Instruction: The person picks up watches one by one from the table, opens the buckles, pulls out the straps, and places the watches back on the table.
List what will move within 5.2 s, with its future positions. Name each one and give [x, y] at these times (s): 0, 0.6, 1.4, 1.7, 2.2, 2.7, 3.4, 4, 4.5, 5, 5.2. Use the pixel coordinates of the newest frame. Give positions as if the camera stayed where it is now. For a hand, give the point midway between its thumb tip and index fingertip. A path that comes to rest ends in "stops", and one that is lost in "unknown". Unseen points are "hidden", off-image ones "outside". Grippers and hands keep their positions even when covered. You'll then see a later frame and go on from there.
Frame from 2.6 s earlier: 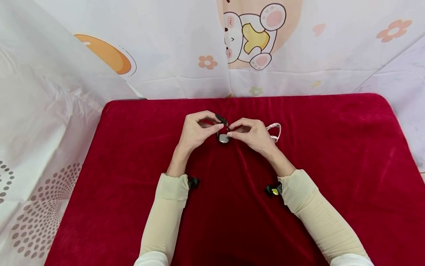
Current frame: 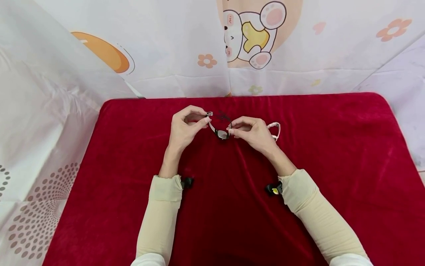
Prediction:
black wristwatch: [222, 132] [221, 133] [220, 133] [219, 134] [216, 136] [214, 138] [215, 141] [216, 140] stops
left hand: [205, 117] [201, 116] [199, 114] [196, 114] [194, 114] [195, 116] [196, 123] [197, 125] [199, 126] stops
right hand: [229, 129] [229, 125] [232, 113] [230, 115] [226, 118] [222, 122] [223, 125] [224, 126] [226, 127] [228, 129] [228, 130]

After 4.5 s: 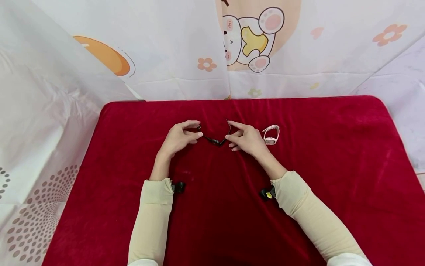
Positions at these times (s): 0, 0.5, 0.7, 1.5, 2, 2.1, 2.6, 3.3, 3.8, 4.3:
left hand: [199, 129] [199, 130] [199, 130] [204, 131] [210, 128] [213, 127] [221, 127] [231, 129] [236, 128] [245, 130]
right hand: [225, 129] [227, 131] [227, 132] [231, 135] [236, 132] [238, 131] [245, 128] [254, 130] [258, 131] [266, 132]

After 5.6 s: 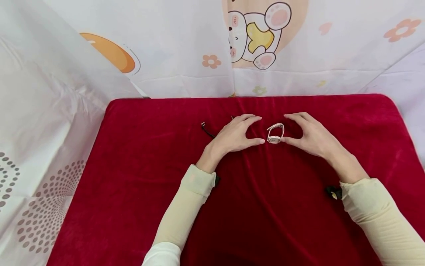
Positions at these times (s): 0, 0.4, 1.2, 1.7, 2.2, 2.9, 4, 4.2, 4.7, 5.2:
pale pink wristwatch: [276, 134] [276, 134] [276, 134] [275, 131] [276, 131] [279, 129] [281, 126] [281, 126] [281, 124] [282, 120]
left hand: [263, 129] [267, 129] [270, 131] [271, 133] [271, 135] [272, 135] [273, 131] [273, 131] [272, 129] [271, 126]

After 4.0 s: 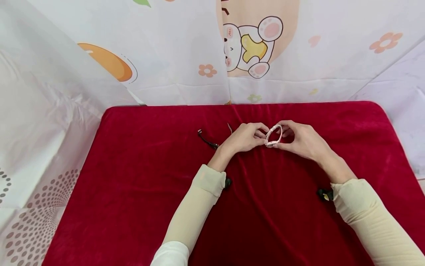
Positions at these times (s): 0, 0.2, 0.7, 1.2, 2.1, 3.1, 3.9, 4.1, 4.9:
right hand: [275, 137] [275, 137] [276, 135] [277, 132] [280, 129] [280, 130] [279, 133] stops

